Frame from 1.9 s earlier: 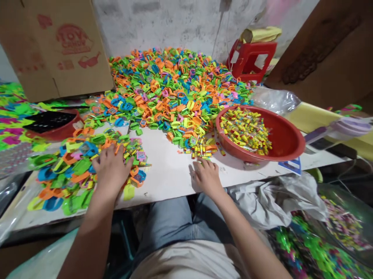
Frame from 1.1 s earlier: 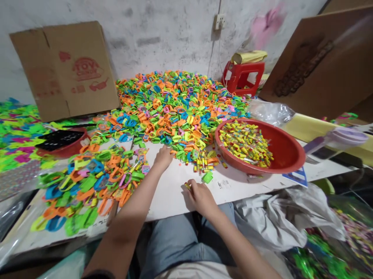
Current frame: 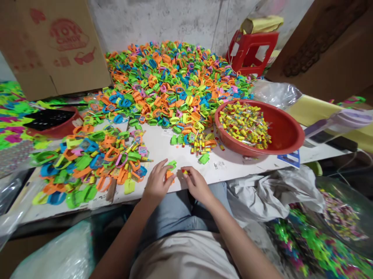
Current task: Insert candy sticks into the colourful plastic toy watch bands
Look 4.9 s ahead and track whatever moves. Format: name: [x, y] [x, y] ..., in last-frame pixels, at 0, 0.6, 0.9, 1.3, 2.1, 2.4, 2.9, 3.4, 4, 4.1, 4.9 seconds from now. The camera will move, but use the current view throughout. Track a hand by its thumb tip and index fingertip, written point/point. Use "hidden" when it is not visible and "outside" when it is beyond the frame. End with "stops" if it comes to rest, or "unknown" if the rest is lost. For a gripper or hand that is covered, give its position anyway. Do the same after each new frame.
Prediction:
orange toy watch band: [170, 175] [172, 180] [173, 183] [172, 187] [164, 194] [149, 197] hidden hidden hidden hidden hidden
green toy watch band: [172, 165] [173, 167] [173, 167] [173, 167] [173, 167] [173, 167] [173, 167] [173, 167] [177, 168] [174, 166] [175, 182]
green toy watch band: [204, 159] [204, 159] [204, 159] [204, 159] [204, 159] [204, 159] [204, 159] [204, 159] [199, 161] [196, 162] [196, 162]
yellow wrapped candy stick: [186, 174] [185, 178] [186, 180] [187, 185] [177, 196] [164, 198] hidden hidden hidden hidden hidden
yellow wrapped candy stick: hidden hidden hidden hidden hidden hidden hidden hidden [207, 151] [203, 154] [192, 180]
left hand: [172, 173]/[173, 168] [174, 183]/[171, 183] [178, 187]/[177, 174] [181, 191]/[178, 177] [176, 195]/[174, 184] [161, 197]/[162, 189] [45, 157]/[34, 151] [110, 166]/[108, 157] [176, 164]/[174, 169] [171, 162]/[172, 168] [184, 188]/[173, 168]
right hand: [185, 174]/[181, 171] [184, 179]/[181, 175] [185, 182]/[182, 178] [190, 188]/[185, 184] [175, 198]/[179, 198] [158, 198]/[163, 199] [183, 175]/[183, 161] [220, 158]/[217, 152] [206, 153]/[204, 151] [202, 156]/[201, 153] [191, 182]/[186, 174]

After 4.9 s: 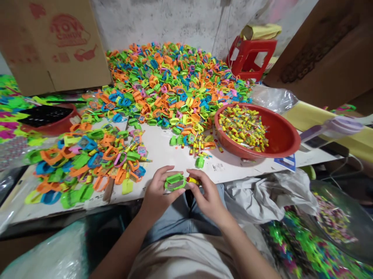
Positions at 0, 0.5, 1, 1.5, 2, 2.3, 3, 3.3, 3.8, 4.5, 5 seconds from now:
green toy watch band: [173, 141] [173, 141] [173, 141] [173, 141] [173, 141] [173, 139] [170, 172] [172, 177] [172, 183] [132, 138] hidden
yellow wrapped candy stick: [192, 181] [187, 183] [183, 189] hidden hidden hidden hidden hidden hidden hidden hidden
yellow wrapped candy stick: hidden hidden hidden hidden hidden hidden [186, 175] [191, 175] [186, 184] [142, 133] hidden
left hand: [183, 189]/[172, 168] [180, 188]/[174, 174] [175, 186]/[174, 179] [120, 149]/[111, 142] [166, 147]/[167, 141] [175, 139]/[174, 142] [175, 177]/[163, 166] [181, 183]/[173, 167] [180, 186]/[177, 174] [140, 140]/[133, 133] [148, 133]/[146, 127]
right hand: [191, 183]/[186, 174] [186, 187]/[184, 186] [178, 190]/[182, 188] [202, 171]/[203, 162] [206, 158]/[206, 153] [203, 160]/[202, 160] [188, 176]/[185, 172] [192, 177]/[190, 174] [183, 188]/[186, 187] [192, 167]/[194, 155] [200, 168]/[198, 163]

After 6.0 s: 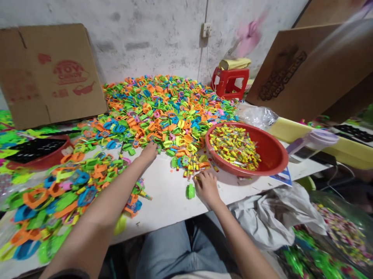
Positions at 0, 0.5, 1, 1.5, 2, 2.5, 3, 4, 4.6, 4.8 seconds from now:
blue toy watch band: hidden [157, 153] [174, 193] [173, 219] [170, 221] [169, 224] hidden hidden hidden hidden
green toy watch band: hidden hidden hidden hidden hidden hidden hidden [168, 174] [179, 210] [178, 209]
yellow wrapped candy stick: hidden [198, 178] [189, 209] [192, 217] [188, 219] [186, 229] hidden hidden hidden hidden
yellow wrapped candy stick: hidden hidden hidden hidden hidden hidden hidden [194, 193] [196, 204] [195, 207]
left hand: [158, 153]/[158, 148] [160, 158]/[159, 149] [172, 193]/[175, 188] [185, 226]/[180, 204] [182, 229]/[179, 207] [182, 227]/[181, 217] [130, 182]/[126, 177] [172, 175]/[171, 165] [190, 218]/[183, 197] [185, 214]/[182, 197]
right hand: [197, 179]/[196, 179] [199, 178]/[198, 177] [189, 213]/[183, 208] [194, 221]/[190, 215] [190, 222]/[186, 221] [181, 229]/[183, 231] [198, 184]/[194, 178] [195, 194]/[192, 192] [199, 207]/[193, 203] [200, 211]/[191, 205]

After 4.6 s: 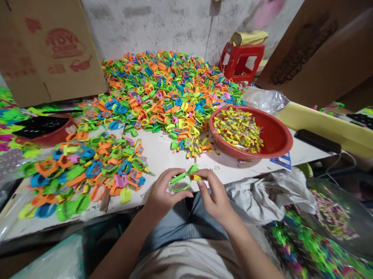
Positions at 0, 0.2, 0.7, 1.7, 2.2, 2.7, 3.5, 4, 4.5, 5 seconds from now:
green toy watch band: [174, 146] [174, 146] [174, 146] [174, 146] [173, 145] [169, 175] [169, 184] [170, 190] [131, 157] hidden
yellow wrapped candy stick: [196, 177] [195, 180] [189, 183] hidden hidden hidden hidden hidden hidden hidden
yellow wrapped candy stick: hidden hidden hidden hidden [198, 157] [187, 175] [188, 181] [186, 187] [144, 151] hidden
left hand: [190, 190]/[183, 172] [186, 186]/[183, 172] [183, 186]/[180, 175] [166, 145]/[163, 144] [176, 147]/[171, 143] [178, 179]/[174, 168] [179, 188]/[178, 175] [179, 190]/[177, 177] [143, 157]/[138, 149] [135, 151]/[130, 145]
right hand: [199, 180]/[193, 176] [199, 183]/[191, 178] [187, 190]/[187, 182] [191, 157]/[191, 159] [198, 159]/[197, 157] [187, 175]/[190, 171] [189, 182]/[184, 180] [182, 194]/[185, 191] [196, 170]/[200, 157] [201, 163]/[200, 162]

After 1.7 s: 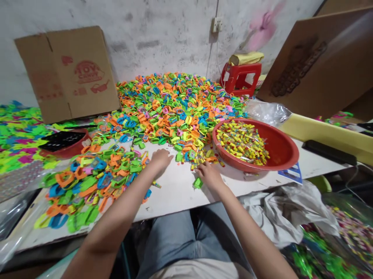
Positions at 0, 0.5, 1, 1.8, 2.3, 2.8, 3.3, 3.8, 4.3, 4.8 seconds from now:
green toy watch band: [179, 157] [179, 157] [175, 187] [175, 195] [176, 201] [140, 169] hidden hidden hidden hidden
blue toy watch band: hidden hidden hidden hidden hidden hidden hidden [186, 153] [180, 182] [183, 198]
yellow wrapped candy stick: hidden [203, 168] [192, 186] [193, 193] [191, 200] [151, 163] hidden hidden hidden hidden
yellow wrapped candy stick: hidden hidden hidden hidden hidden hidden hidden [208, 168] [202, 186] [198, 197]
left hand: [172, 156]/[169, 156] [182, 159]/[176, 155] [183, 191]/[179, 179] [185, 200]/[183, 186] [184, 202]/[183, 189] [150, 168]/[146, 161] [143, 163]/[139, 157] [189, 154]/[186, 157] [182, 181]/[181, 170] [194, 205]/[186, 188]
right hand: [196, 169]/[197, 170] [203, 171]/[202, 168] [192, 187]/[195, 182] [194, 194]/[190, 192] [187, 206]/[190, 204] [202, 182]/[205, 169] [206, 175]/[205, 173] [209, 172]/[207, 168] [203, 185]/[199, 182] [200, 200]/[196, 195]

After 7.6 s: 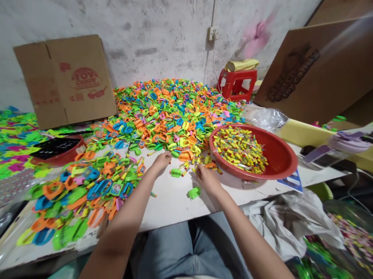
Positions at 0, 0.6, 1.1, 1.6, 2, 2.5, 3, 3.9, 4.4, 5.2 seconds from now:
green toy watch band: [175, 153] [176, 153] [176, 199] [170, 209] [170, 216] [113, 178] hidden hidden hidden hidden
green toy watch band: [176, 173] [176, 173] [176, 173] [176, 173] [176, 173] [176, 173] [176, 173] [170, 210] [169, 217] [16, 190]
yellow wrapped candy stick: [195, 170] [201, 180] [195, 198] [189, 208] [186, 218] hidden hidden hidden hidden hidden
yellow wrapped candy stick: hidden hidden hidden hidden hidden hidden hidden [189, 208] [185, 213] [42, 176]
left hand: [172, 158]/[171, 157] [176, 159]/[176, 158] [185, 204]/[183, 189] [183, 215]/[181, 196] [183, 219]/[183, 204] [124, 177]/[118, 167] [159, 175]/[164, 168] [180, 213]/[174, 198] [180, 218]/[175, 201] [43, 177]/[30, 172]
right hand: [197, 175]/[196, 171] [203, 183]/[200, 181] [195, 200]/[190, 196] [190, 211]/[186, 209] [182, 225]/[185, 222] [187, 192]/[186, 185] [187, 176]/[186, 174] [191, 209]/[187, 206] [188, 219]/[183, 217] [185, 209]/[186, 195]

